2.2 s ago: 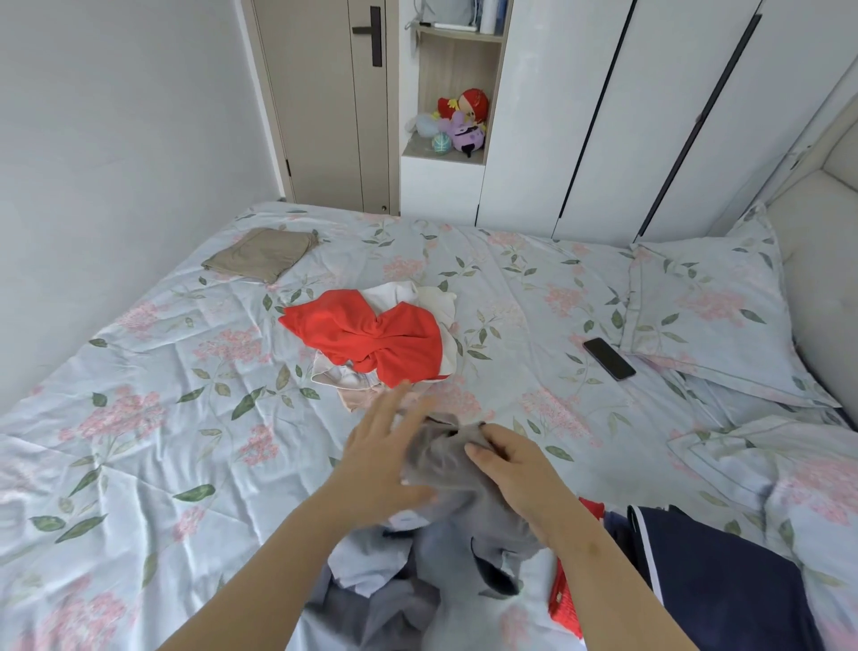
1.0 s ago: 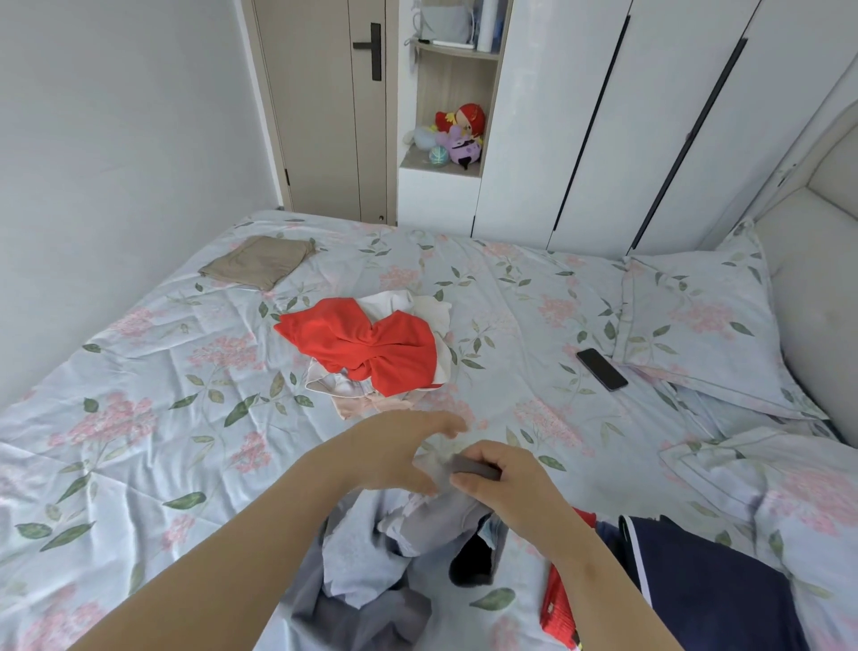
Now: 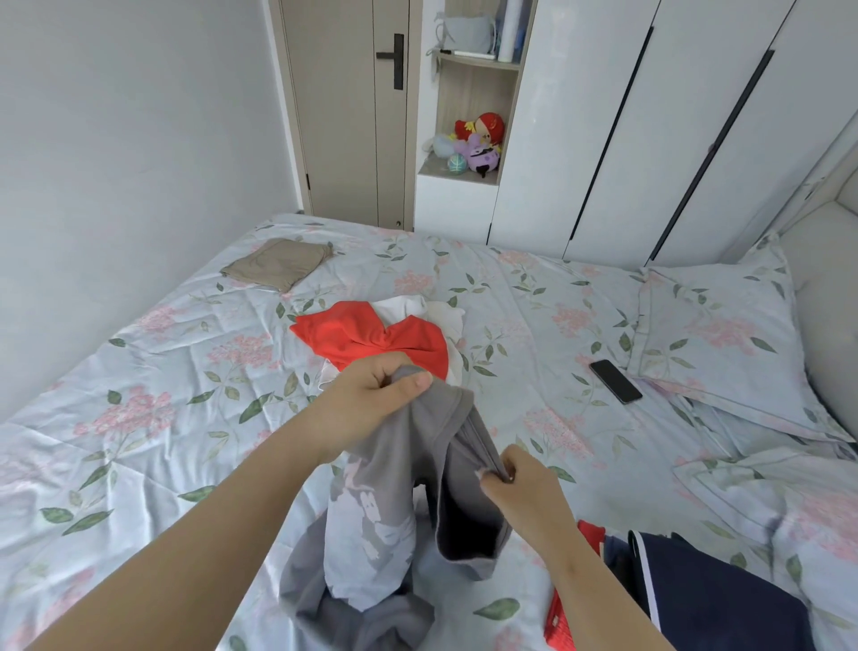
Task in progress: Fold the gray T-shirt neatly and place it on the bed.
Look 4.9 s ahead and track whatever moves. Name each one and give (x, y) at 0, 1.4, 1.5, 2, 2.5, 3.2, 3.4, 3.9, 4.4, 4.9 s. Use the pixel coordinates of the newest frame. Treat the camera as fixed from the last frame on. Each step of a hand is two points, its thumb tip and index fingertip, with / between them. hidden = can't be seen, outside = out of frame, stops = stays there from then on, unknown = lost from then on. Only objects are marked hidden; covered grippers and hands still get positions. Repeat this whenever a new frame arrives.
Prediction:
gray printed T-shirt: (389, 510) outside hidden hidden (267, 490) (326, 510) (327, 532) (309, 519) (308, 526) (306, 528)
left hand: (425, 374)/(409, 396) outside outside outside (222, 337)/(227, 343) (239, 419)/(243, 415) (236, 441)/(232, 448) (230, 413)/(222, 415) (218, 440)/(209, 439) (197, 447)/(179, 452)
right hand: (479, 465)/(510, 477) (309, 290)/(299, 313) (240, 220)/(188, 250) unknown

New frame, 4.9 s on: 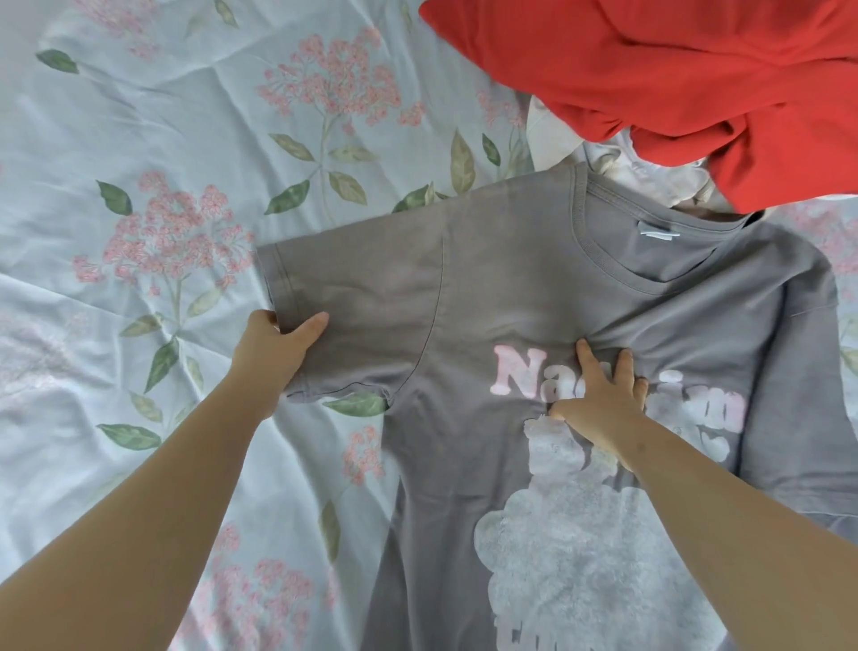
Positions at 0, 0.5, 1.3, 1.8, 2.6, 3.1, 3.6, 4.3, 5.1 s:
gray printed T-shirt: (576, 472) (586, 469) (609, 474) (607, 494) (655, 486) (636, 480) (643, 469) (696, 468) (664, 472)
left hand: (324, 315)/(288, 317) (461, 302)/(471, 238) (584, 393)/(582, 340) (696, 401)/(673, 358) (713, 383)/(694, 339) (754, 362)/(750, 327) (856, 302)/(853, 301) outside (731, 271)/(722, 294)
right hand: (547, 396)/(579, 335) (546, 397)/(577, 334) (660, 398)/(659, 354) (809, 470)/(824, 506) outside outside outside outside (739, 399)/(722, 338)

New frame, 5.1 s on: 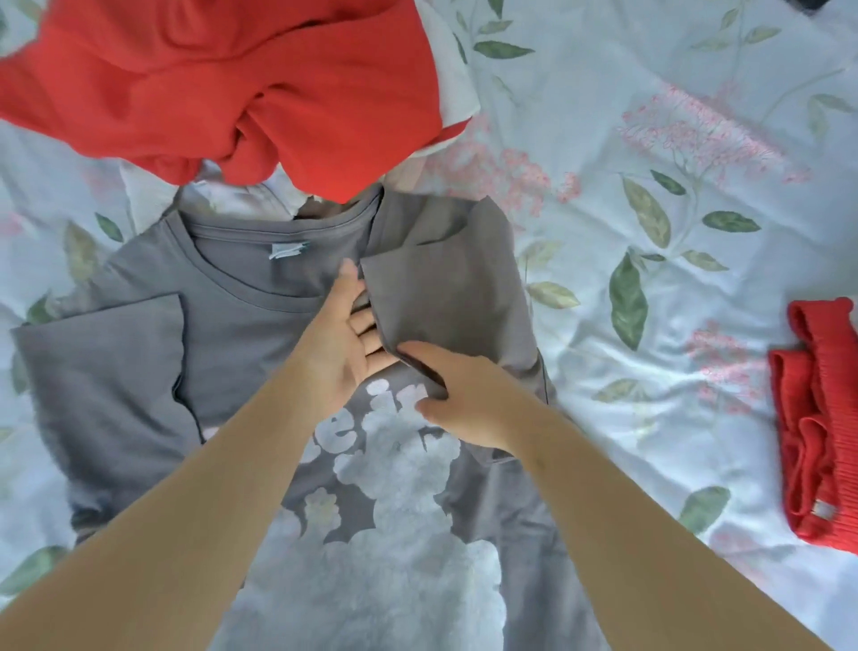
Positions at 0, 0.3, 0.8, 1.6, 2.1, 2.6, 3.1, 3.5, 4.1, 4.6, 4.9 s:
gray printed T-shirt: (342, 517) (333, 531) (339, 524) (361, 523) (342, 540) (344, 552) (350, 594) (355, 621) outside (359, 599) (356, 593)
left hand: (358, 266)/(394, 282) (371, 309)/(347, 276) (360, 344)/(363, 297) (455, 217)/(467, 172) (410, 293)/(398, 243) (492, 533)/(478, 474) outside/(502, 596) outside outside outside outside
right hand: (418, 393)/(387, 334) (497, 377)/(518, 336) (543, 384)/(552, 393) (518, 403)/(542, 393) (546, 405)/(566, 366) (590, 537)/(623, 523) outside outside outside outside outside

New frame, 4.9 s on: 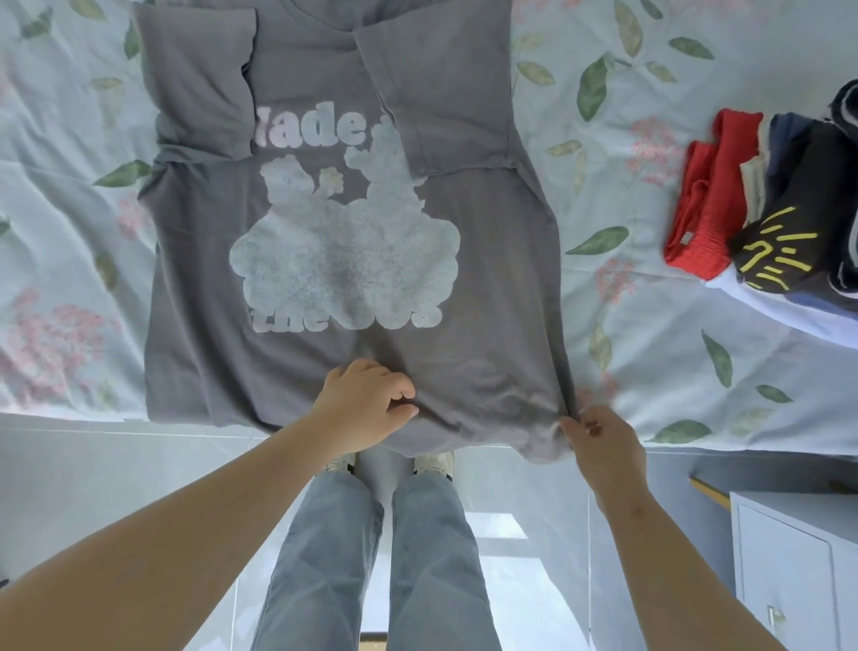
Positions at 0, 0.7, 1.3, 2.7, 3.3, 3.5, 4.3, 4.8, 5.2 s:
gray printed T-shirt: (346, 228) (335, 225) (296, 231) (299, 217) (293, 198) (298, 204) (331, 194) (438, 206) (443, 208)
left hand: (416, 399)/(412, 388) (217, 386)/(159, 369) (148, 435)/(152, 420) (153, 204)/(161, 222) (154, 230)/(143, 233) (149, 195)/(151, 200) (238, 219)/(248, 184) (481, 209)/(490, 177) (441, 207)/(428, 207)
right hand: (567, 416)/(576, 432) (311, 384)/(328, 348) (322, 384)/(334, 354) (192, 146)/(194, 120) (171, 98)/(204, 103) (151, 123)/(203, 115) (264, 100)/(250, 73) (466, 84)/(440, 28) (442, 14)/(438, 55)

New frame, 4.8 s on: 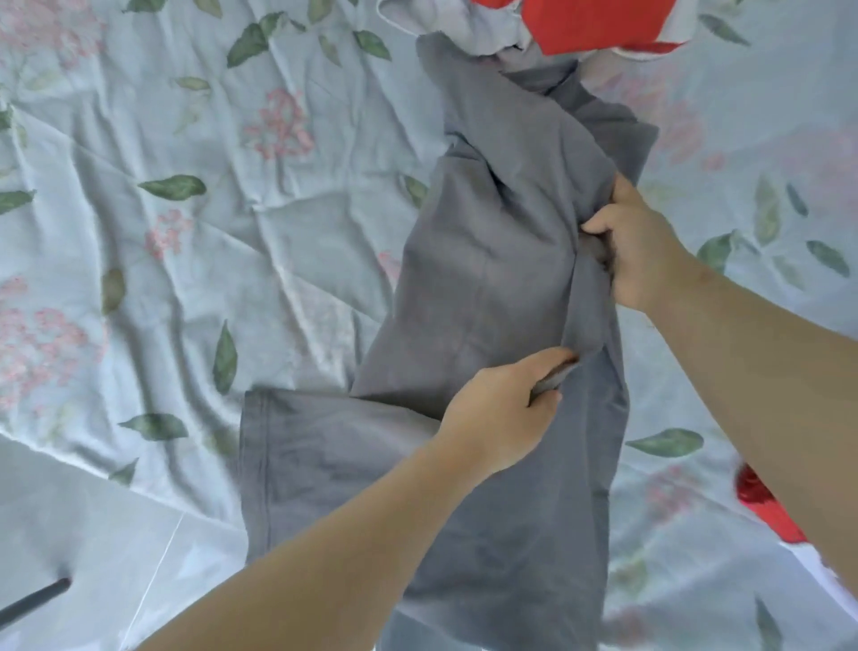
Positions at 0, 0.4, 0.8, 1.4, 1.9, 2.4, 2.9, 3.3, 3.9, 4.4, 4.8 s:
gray printed T-shirt: (503, 349) (505, 342) (516, 322) (503, 320) (499, 318) (491, 325) (509, 352) (509, 376) (519, 388) (518, 408) (516, 387)
left hand: (554, 384)/(575, 348) (504, 346)/(488, 334) (506, 337)/(491, 331) (470, 107)/(456, 103) (505, 115)/(463, 104) (439, 335)/(395, 301) (381, 472)/(339, 479) outside (357, 587)/(329, 559) outside/(357, 642) (368, 574)/(340, 554)
right hand: (580, 228)/(572, 162) (578, 144)/(554, 175) (619, 182)/(645, 139) (651, 147)/(673, 101) (628, 166)/(668, 167) (564, 341)/(571, 361) (530, 464)/(512, 470) (496, 506)/(501, 506) (554, 612)/(551, 638) (586, 647)/outside (564, 644)/outside

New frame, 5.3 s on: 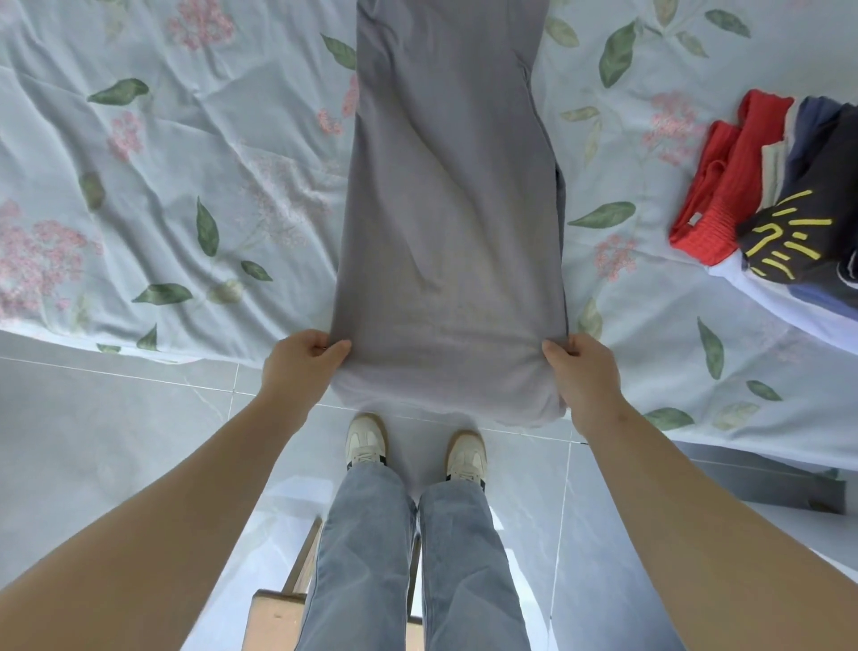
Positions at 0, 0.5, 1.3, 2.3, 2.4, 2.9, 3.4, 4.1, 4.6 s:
gray printed T-shirt: (453, 174) (454, 172) (454, 184) (457, 133) (457, 138) (456, 133) (451, 165) (452, 169) (459, 164)
left hand: (347, 337)/(342, 345) (374, 190)/(367, 208) (374, 53)/(372, 65) outside outside outside (353, 153)/(363, 171) (370, 305)/(356, 309) (354, 339)/(353, 342)
right hand: (544, 339)/(551, 357) (534, 174)/(542, 188) (530, 66)/(537, 74) outside outside outside/(550, 4) (544, 192)/(541, 205) (542, 337)/(564, 346) (532, 370)/(520, 362)

